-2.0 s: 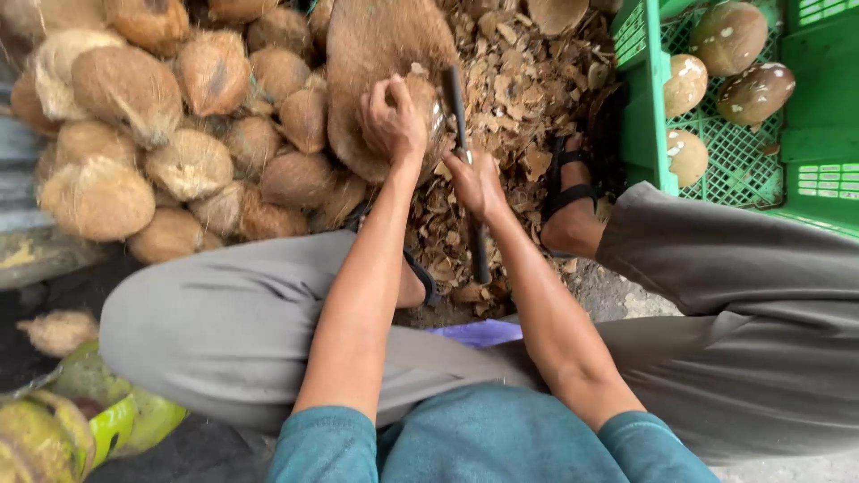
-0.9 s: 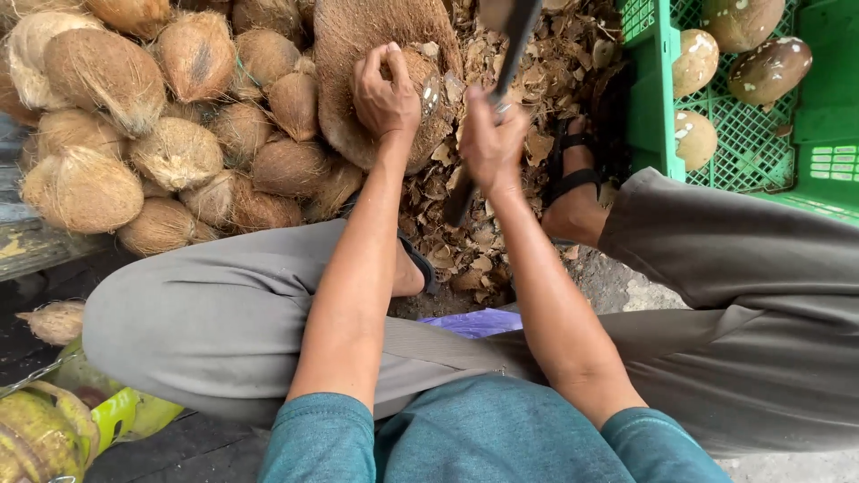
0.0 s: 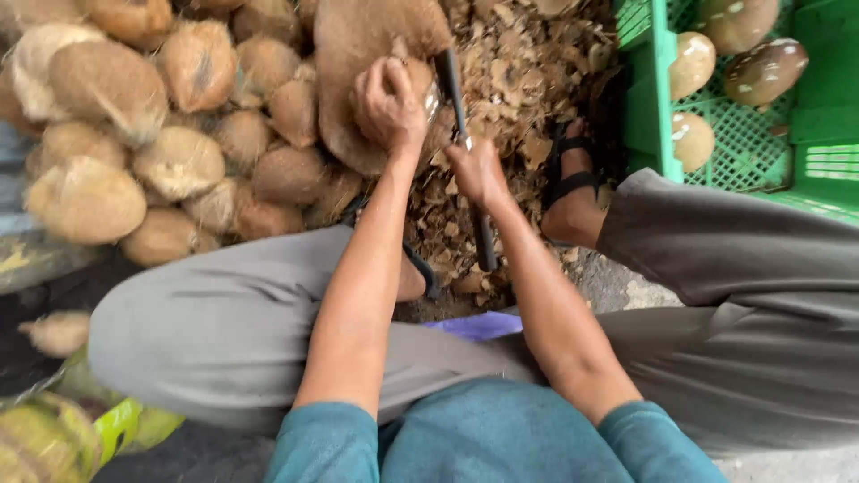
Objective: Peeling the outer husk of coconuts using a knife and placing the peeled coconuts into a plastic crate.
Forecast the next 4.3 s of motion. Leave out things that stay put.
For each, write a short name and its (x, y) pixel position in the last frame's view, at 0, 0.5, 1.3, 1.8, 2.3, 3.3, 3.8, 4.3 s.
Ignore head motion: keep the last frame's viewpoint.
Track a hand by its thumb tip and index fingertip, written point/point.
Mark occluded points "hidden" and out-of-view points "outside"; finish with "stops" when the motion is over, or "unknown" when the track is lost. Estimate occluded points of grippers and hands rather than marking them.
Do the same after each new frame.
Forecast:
cleaver knife with dark handle: (462, 137) (489, 124) (462, 136) (471, 113) (486, 96) (475, 123) (456, 130) (462, 140)
left hand: (393, 62)/(394, 59) (410, 66)/(371, 48) (391, 52)/(396, 58) (392, 55)/(399, 60) (395, 52)/(398, 54) (391, 57)/(394, 75) stops
right hand: (451, 151)/(452, 151) (468, 119)/(475, 146) (439, 138)/(455, 159) (439, 110)/(452, 142) (456, 89)/(466, 121) (438, 120)/(445, 143) (433, 130)/(445, 153) (440, 142)/(456, 166)

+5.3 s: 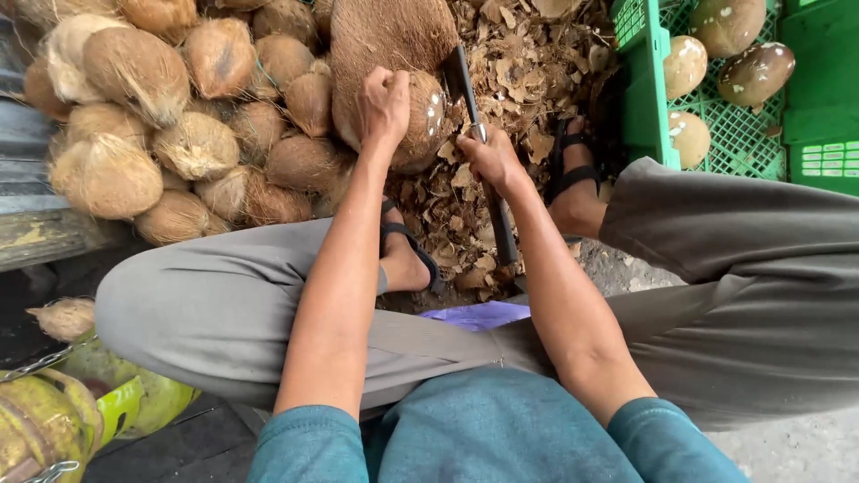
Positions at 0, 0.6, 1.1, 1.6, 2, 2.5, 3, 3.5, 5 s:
cleaver knife with dark handle: (478, 131) (479, 123) (496, 98) (471, 115) (472, 116) (488, 103) (500, 99) (522, 78) (523, 75)
partly shelled brown coconut with white spots: (408, 109) (415, 92) (415, 90) (413, 88) stops
left hand: (397, 72)/(399, 90) (417, 51)/(410, 71) (404, 52)/(400, 72) (404, 45)/(406, 68) (403, 49)/(406, 67) (402, 48)/(407, 71) (401, 46)/(403, 74) (400, 44)/(404, 71) (398, 38)/(408, 64)
right hand: (460, 139)/(469, 147) (457, 117)/(467, 139) (474, 91)/(485, 118) (448, 114)/(459, 138) (450, 114)/(466, 140) (466, 92)/(472, 126) (475, 91)/(483, 126) (493, 67)/(495, 103) (504, 63)/(504, 85)

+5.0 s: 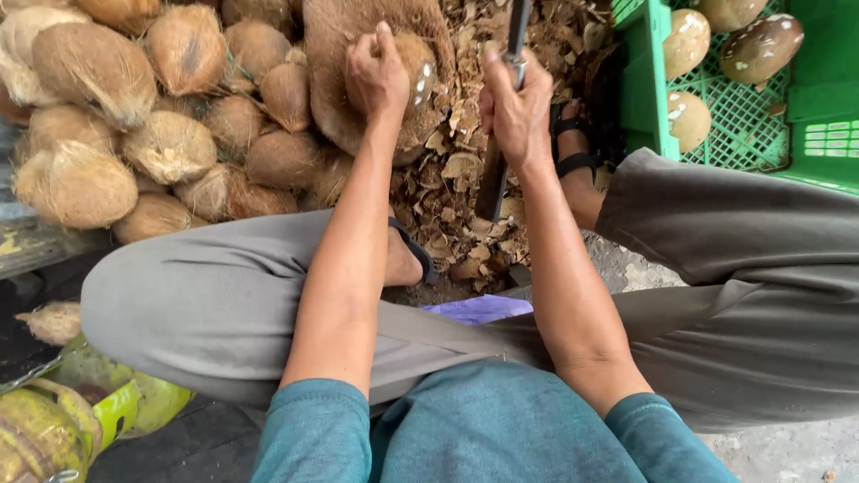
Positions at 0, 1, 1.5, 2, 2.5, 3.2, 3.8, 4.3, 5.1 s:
cleaver knife with dark handle: (513, 67) (456, 111) (467, 114) (464, 113) (458, 110) (461, 104) (450, 128) (447, 136) (503, 83)
left hand: (378, 24)/(390, 51) (381, 32)/(390, 52) (381, 32)/(390, 50) (375, 33)/(383, 52) (381, 27)/(375, 50) (379, 29)/(374, 52) (375, 35)/(373, 59) (373, 42)/(374, 65) (395, 30)/(396, 36)
right hand: (491, 55)/(492, 77) (432, 106)/(444, 134) (448, 112)/(459, 132) (442, 108)/(455, 130) (432, 109)/(455, 134) (434, 93)/(440, 125) (425, 128)/(437, 151) (429, 145)/(430, 159) (482, 69)/(491, 100)

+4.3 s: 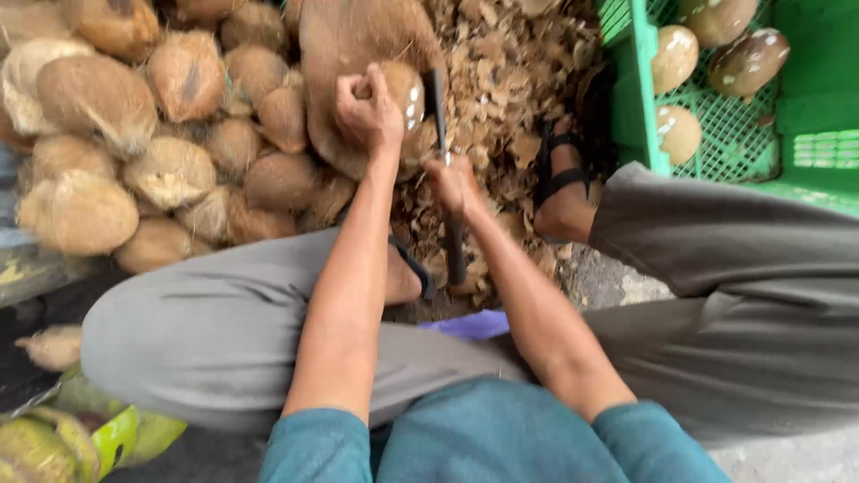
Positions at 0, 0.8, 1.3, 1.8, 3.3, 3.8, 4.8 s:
cleaver knife with dark handle: (444, 156) (497, 106) (479, 112) (472, 131) (468, 133) (486, 106) (472, 121)
left hand: (370, 68)/(371, 89) (390, 55)/(392, 59) (399, 55)/(398, 58) (397, 48)/(399, 54) (431, 65)/(383, 66) (388, 77)/(369, 60) (385, 72)/(385, 70)
right hand: (426, 165)/(428, 179) (476, 93)/(486, 123) (451, 107)/(455, 131) (451, 129)/(464, 150) (448, 139)/(457, 143) (467, 102)/(468, 112) (445, 116)/(445, 138)

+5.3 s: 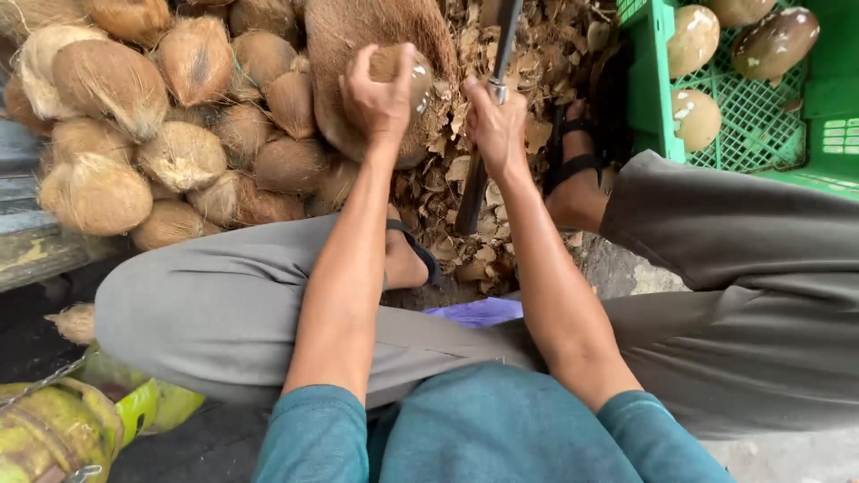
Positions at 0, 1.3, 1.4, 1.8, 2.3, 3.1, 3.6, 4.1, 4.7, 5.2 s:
cleaver knife with dark handle: (497, 89) (457, 117) (453, 130) (454, 139) (476, 109) (468, 102) (479, 94) (481, 95) (447, 130) (475, 124)
left hand: (409, 49)/(390, 52) (375, 64)/(380, 76) (376, 64)/(380, 75) (371, 67)/(376, 75) (376, 38)/(378, 70) (381, 41)/(385, 69) (381, 39)/(386, 70) (382, 45)/(388, 70) (378, 53)/(387, 74) (401, 59)/(375, 45)
right hand: (469, 80)/(472, 101) (434, 116)/(446, 140) (434, 129)/(452, 150) (438, 145)/(449, 153) (455, 98)/(461, 120) (441, 94)/(451, 125) (454, 80)/(463, 112) (457, 81)/(460, 111) (431, 139)/(441, 150) (456, 127)/(458, 133)

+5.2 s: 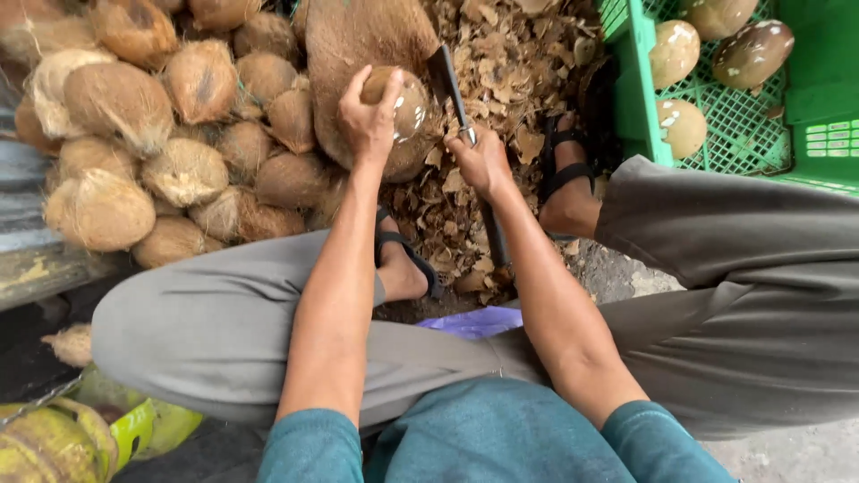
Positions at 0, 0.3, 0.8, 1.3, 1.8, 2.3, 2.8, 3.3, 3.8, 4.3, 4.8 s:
cleaver knife with dark handle: (468, 136) (470, 112) (450, 130) (448, 140) (450, 138) (462, 122) (465, 115) (452, 128) (455, 138) (448, 130) (451, 149)
left hand: (396, 75)/(372, 64) (378, 73)/(387, 72) (382, 74)/(387, 71) (376, 73)/(379, 65) (377, 68)/(388, 74) (379, 76)/(389, 73) (380, 73)/(386, 72) (378, 71)/(383, 69) (376, 64)/(382, 62) (393, 77)/(382, 76) (393, 79)/(379, 72)
right hand: (450, 139)/(453, 145) (447, 101)/(453, 118) (434, 124)/(439, 146) (430, 139)/(446, 156) (425, 132)/(450, 158) (436, 112)/(442, 135) (440, 102)/(453, 138) (429, 121)/(435, 144) (437, 140)/(445, 154) (427, 131)/(440, 153) (431, 154)/(438, 170)

